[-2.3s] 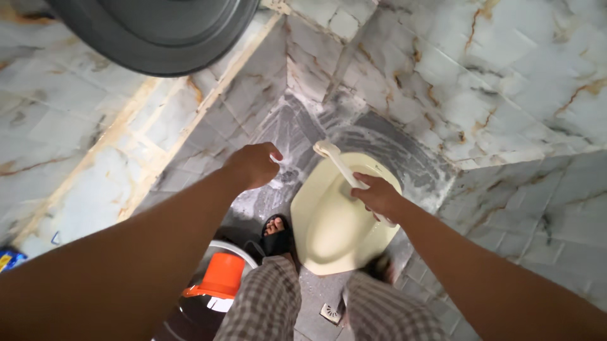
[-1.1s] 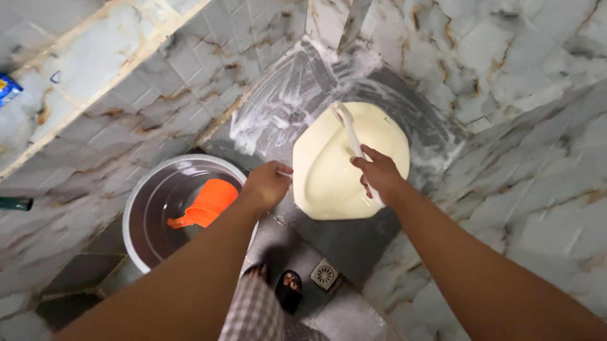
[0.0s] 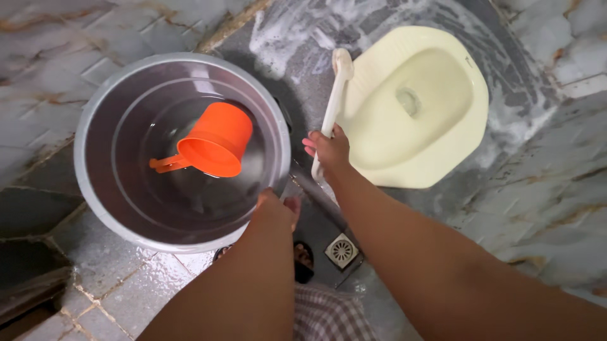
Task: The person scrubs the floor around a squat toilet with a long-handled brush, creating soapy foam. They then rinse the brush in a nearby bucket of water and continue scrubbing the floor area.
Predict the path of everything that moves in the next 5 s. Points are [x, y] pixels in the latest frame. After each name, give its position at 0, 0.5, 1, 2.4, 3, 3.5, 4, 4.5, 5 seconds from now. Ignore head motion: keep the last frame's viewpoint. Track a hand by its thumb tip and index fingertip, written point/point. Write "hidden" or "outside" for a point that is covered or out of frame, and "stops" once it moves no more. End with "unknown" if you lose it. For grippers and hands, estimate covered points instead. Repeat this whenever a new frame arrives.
white long-handled scrub brush: [332, 109] [340, 122] [361, 140] [351, 45] [348, 63] [345, 52] [318, 53] [303, 59] [326, 30]
large grey plastic basin: [182, 153] [207, 147] [186, 178] [160, 165] [172, 181] stops
left hand: [268, 188]/[278, 195] [269, 201]/[274, 204] [160, 250]/[163, 259] [237, 99]/[195, 87] [237, 91]/[204, 80] [233, 94]/[204, 81] stops
right hand: [314, 134]/[320, 126] [316, 143]/[321, 140] [347, 159]/[350, 152] [350, 72]/[358, 53] [353, 87]/[357, 65] [344, 79]/[346, 56] [316, 74]/[317, 50] [312, 74]/[311, 52] [325, 50]/[328, 28]

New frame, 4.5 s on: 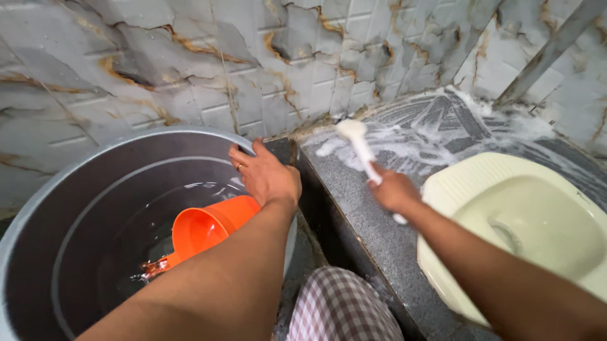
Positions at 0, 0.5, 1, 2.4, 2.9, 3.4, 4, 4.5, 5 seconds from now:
white long-handled scrub brush: [367, 161] [399, 138] [374, 153] [368, 181] [359, 189] [341, 182] [374, 216] [347, 172] [377, 190]
right hand: [376, 177]/[376, 157] [395, 156]/[399, 139] [378, 173]/[379, 153] [377, 202]/[376, 181] [371, 214]/[366, 192] [352, 201]/[348, 179] [396, 259]/[390, 232] [356, 194]/[351, 173] [392, 210]/[383, 191]

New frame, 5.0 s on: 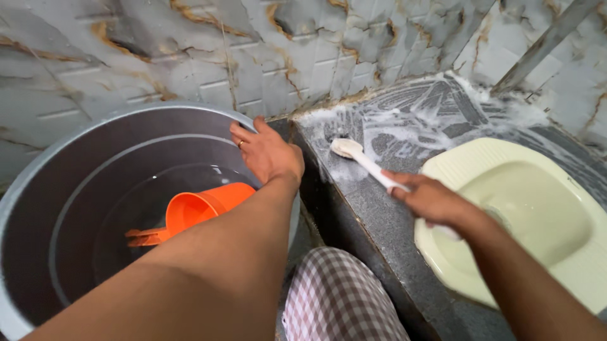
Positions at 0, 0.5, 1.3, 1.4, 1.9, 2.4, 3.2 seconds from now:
white long-handled scrub brush: [377, 174] [354, 159] [343, 171] [333, 161] [344, 172] [358, 198] [350, 155]
right hand: [392, 194]/[383, 176] [361, 178]/[359, 159] [351, 197]/[346, 172] [341, 184]/[337, 157] [349, 195]/[347, 170] [367, 221]/[362, 192] [354, 178]/[354, 154]

